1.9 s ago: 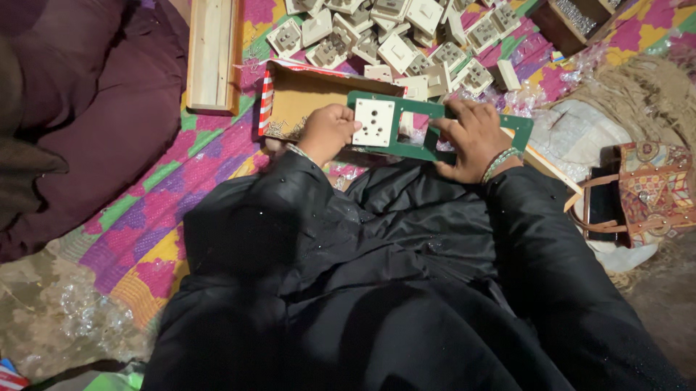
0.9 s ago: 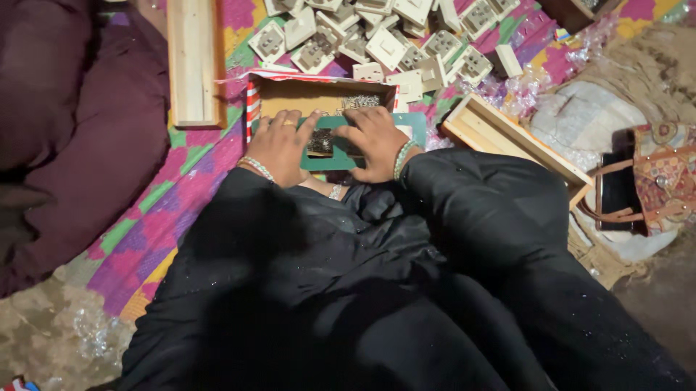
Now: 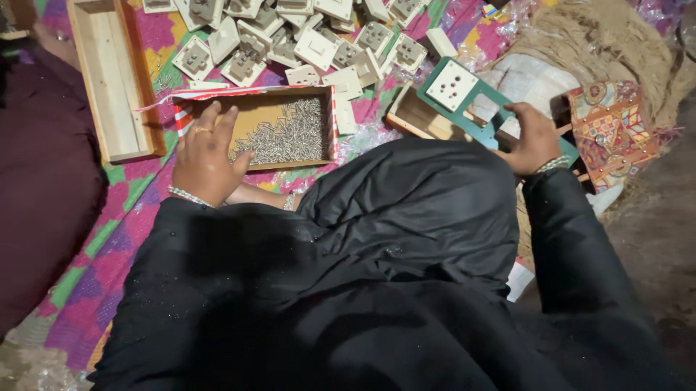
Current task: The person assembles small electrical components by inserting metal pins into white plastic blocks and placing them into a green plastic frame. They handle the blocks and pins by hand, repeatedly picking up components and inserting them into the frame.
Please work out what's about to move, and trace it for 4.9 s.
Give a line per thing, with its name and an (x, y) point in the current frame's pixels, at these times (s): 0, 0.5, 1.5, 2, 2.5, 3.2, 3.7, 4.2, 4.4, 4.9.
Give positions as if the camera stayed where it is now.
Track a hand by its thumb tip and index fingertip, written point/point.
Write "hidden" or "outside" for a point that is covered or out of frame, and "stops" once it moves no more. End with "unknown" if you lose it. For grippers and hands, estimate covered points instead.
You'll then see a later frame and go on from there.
green plastic frame with a fitted white socket: (492, 115) (462, 126) (490, 79) (317, 151) (284, 166) (284, 163) (285, 161) (292, 165) stops
long wooden box: (430, 119) (430, 119) (468, 95) (303, 160) (272, 172) (289, 153) (292, 153) (301, 162) (302, 167) (294, 167)
white switch block: (316, 49) (316, 49) (316, 49) (316, 49) (316, 49) (317, 49) (321, 18) (326, 76) (325, 87) (331, 88)
left hand: (250, 157)/(232, 108) (241, 158)/(227, 120) (233, 154)/(216, 120) (267, 199)/(254, 129) (266, 200)/(264, 137) (257, 177)/(266, 131) (255, 180)/(266, 129) (280, 188)/(276, 134) (290, 198)/(279, 139) (266, 173)/(247, 122)
right hand: (485, 146)/(509, 108) (470, 144)/(471, 121) (484, 126)/(505, 88) (345, 178)/(310, 139) (311, 193)/(274, 152) (326, 57)/(336, 30) (330, 30)/(335, 28) (338, 89)/(329, 72) (337, 100)/(328, 82) (343, 101)/(339, 87)

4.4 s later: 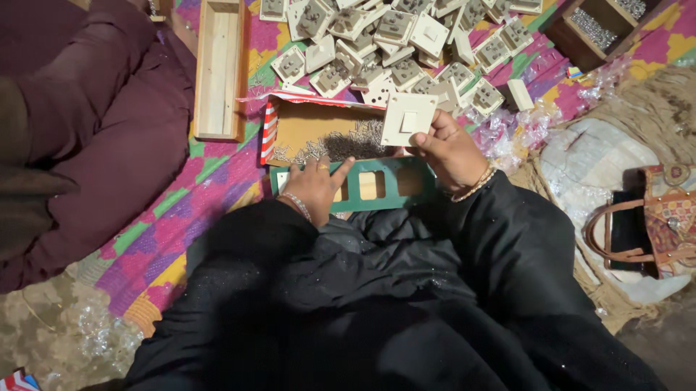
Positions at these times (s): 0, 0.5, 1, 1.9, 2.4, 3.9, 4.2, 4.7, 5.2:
green plastic frame with a fitted white socket: (353, 185) (353, 182) (351, 181) (338, 174) (221, 153) (180, 263) stops
long wooden box: (365, 186) (364, 183) (361, 182) (349, 173) (225, 150) (189, 239) stops
white switch block: (409, 119) (412, 121) (430, 106) (420, 125) (436, 114) (435, 110) (430, 111) (421, 113) (395, 139)
left hand: (345, 211)/(350, 155) (330, 183)/(326, 133) (337, 212)/(344, 149) (336, 213)/(333, 142) (235, 194)/(182, 133) (349, 244)/(343, 238) (355, 270)/(355, 261) (258, 190)/(262, 182) (244, 185)/(238, 180)
right hand: (416, 134)/(411, 116) (420, 135)/(418, 122) (436, 121)/(441, 113) (424, 137)/(428, 136) (440, 130)/(444, 127) (440, 120)/(444, 117) (435, 123)/(439, 119) (426, 128)/(429, 122) (403, 150)/(403, 146)

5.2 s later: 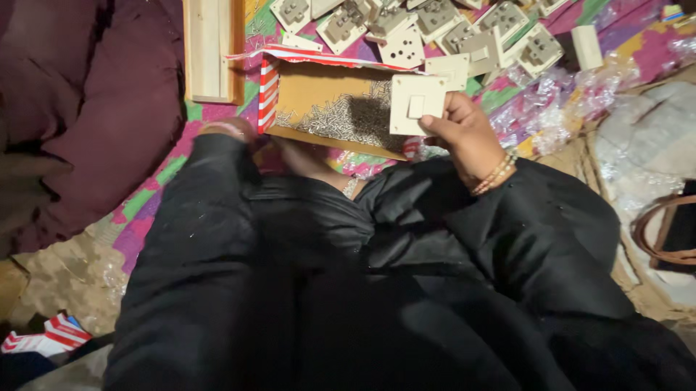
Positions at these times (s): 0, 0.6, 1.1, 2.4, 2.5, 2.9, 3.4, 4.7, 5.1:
white switch block: (418, 104) (383, 138) (404, 135) (392, 180) (395, 178) (397, 167) (399, 166) (400, 151) (390, 160)
small yellow-handled screwdriver: hidden (295, 173) (306, 181) (363, 185) (360, 190) (358, 195) (356, 188) (348, 181) (355, 172)
left hand: (250, 148)/(244, 141) (285, 183)/(279, 173) (296, 192)/(293, 181) (370, 191)/(365, 167) (365, 200)/(354, 174) (354, 210)/(344, 194) (355, 198)/(347, 192) (349, 188)/(342, 189) (354, 181)/(347, 184)
right hand: (427, 118)/(427, 112) (391, 148)/(393, 141) (409, 143)/(411, 141) (376, 195)/(386, 160) (379, 193)/(389, 162) (380, 185)/(401, 156) (383, 184)/(401, 162) (403, 145)/(405, 133) (383, 165)/(390, 152)

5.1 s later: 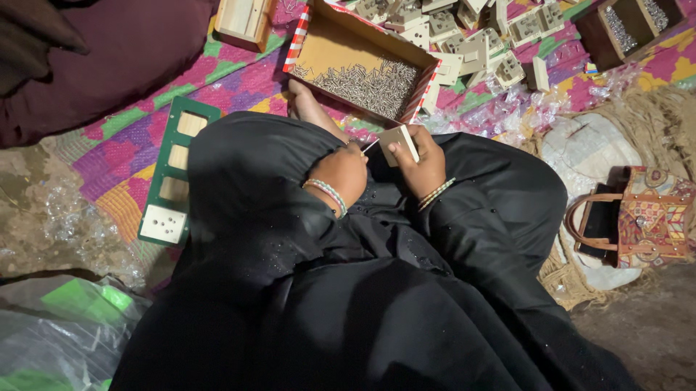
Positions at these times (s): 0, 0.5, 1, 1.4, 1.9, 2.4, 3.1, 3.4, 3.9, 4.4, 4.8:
white switch block: (398, 144) (390, 158) (428, 133) (393, 155) (386, 162) (380, 170) (399, 159) (412, 158) (401, 157) (390, 159) (384, 168)
small yellow-handled screwdriver: (364, 150) (365, 151) (368, 151) (370, 161) (364, 160) (365, 155) (366, 148) (365, 151) (372, 166) (371, 166) (372, 160)
left hand: (363, 157)/(352, 160) (365, 149)/(356, 152) (366, 162)/(360, 160) (373, 166)/(360, 168) (365, 167)/(355, 165) (363, 166)/(359, 161) (367, 157)/(359, 143) (369, 155)/(365, 146) (374, 169)/(370, 162) (372, 172)/(364, 172) (363, 171)/(359, 168)
right hand: (392, 147)/(399, 138) (373, 163)/(387, 140) (409, 136)/(426, 116) (382, 167)/(390, 140) (376, 174)/(387, 148) (373, 177)/(378, 158) (384, 165)/(394, 133) (389, 164)/(398, 135) (383, 163)/(389, 146) (381, 167)/(388, 150) (372, 173)/(381, 161)

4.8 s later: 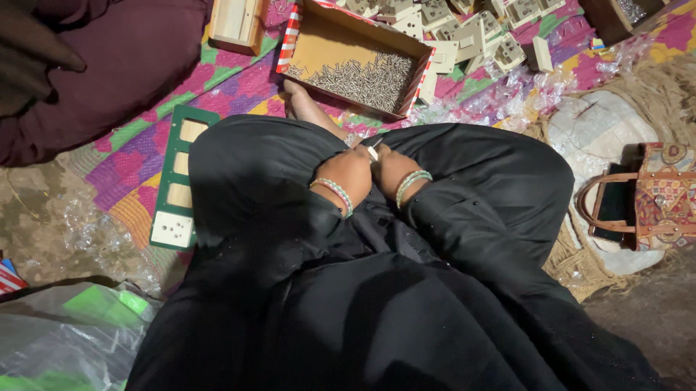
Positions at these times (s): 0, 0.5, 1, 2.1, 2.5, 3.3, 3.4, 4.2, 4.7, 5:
white switch block: (373, 153) (442, 95) hidden (458, 110) stops
white switch block: (443, 56) (443, 56) (443, 56) (465, 70) hidden hidden hidden hidden (482, 106) (482, 106)
small yellow-handled screwdriver: (370, 150) (357, 153) (355, 126) (355, 130) (355, 136) (354, 141) (356, 145) (312, 69) stops
white five-hole socket block: (409, 26) (409, 26) (409, 26) (409, 26) (409, 26) (399, 37) (399, 39) (419, 28) (366, 155) (330, 222)
left hand: (361, 161)/(357, 158) (359, 156)/(348, 151) (358, 129)/(346, 131) (358, 135)/(345, 137) (357, 140)/(343, 141) (354, 147)/(344, 149) (355, 147)/(346, 148) (367, 88)/(361, 68) (344, 147)/(343, 140) (303, 201)/(301, 195)
right hand: (372, 163)/(380, 151) (439, 107)/(457, 99) (452, 109)/(468, 106) (474, 85)/(481, 85) (459, 114)/(461, 111) (409, 54)/(415, 51) (405, 56)/(415, 46) (428, 58)/(437, 35) (385, 164)/(395, 146) (358, 197)/(357, 175)

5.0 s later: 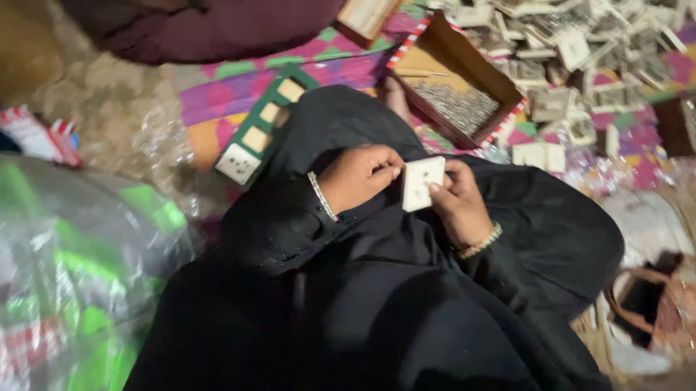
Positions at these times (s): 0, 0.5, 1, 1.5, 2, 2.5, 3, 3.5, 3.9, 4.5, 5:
green plastic frame with a fitted white socket: (264, 126) (274, 118) (263, 118) (321, 98) (437, 198) (435, 195) (434, 190) (443, 190) (445, 187) (442, 187) (449, 187)
long wooden box: (273, 115) (281, 114) (269, 114) (337, 95) (450, 205) (447, 201) (445, 197) (456, 195) (454, 193) (440, 202) (444, 204)
white five-hole socket block: (423, 182) (441, 201) (457, 208) (553, 219) (526, 234) (538, 237) (537, 237) (552, 228) (564, 230) (559, 236) (571, 243)
left hand: (392, 166)/(391, 161) (263, 154)/(248, 121) (263, 161)/(237, 111) (293, 157)/(291, 71) (402, 210)/(460, 176) (394, 213)/(455, 173) (392, 224)/(449, 173) (409, 218)/(463, 173) (411, 213)/(469, 168) (408, 203)/(467, 168) (408, 204)/(472, 167)
right hand: (433, 186)/(439, 167) (455, 203)/(454, 188) (471, 211)/(471, 196) (560, 218)/(580, 194) (515, 224)/(532, 200) (504, 225)/(539, 202) (479, 247)/(524, 197) (502, 232)/(528, 202) (508, 240)/(540, 201) (512, 247)/(540, 212) (504, 250)/(537, 205)

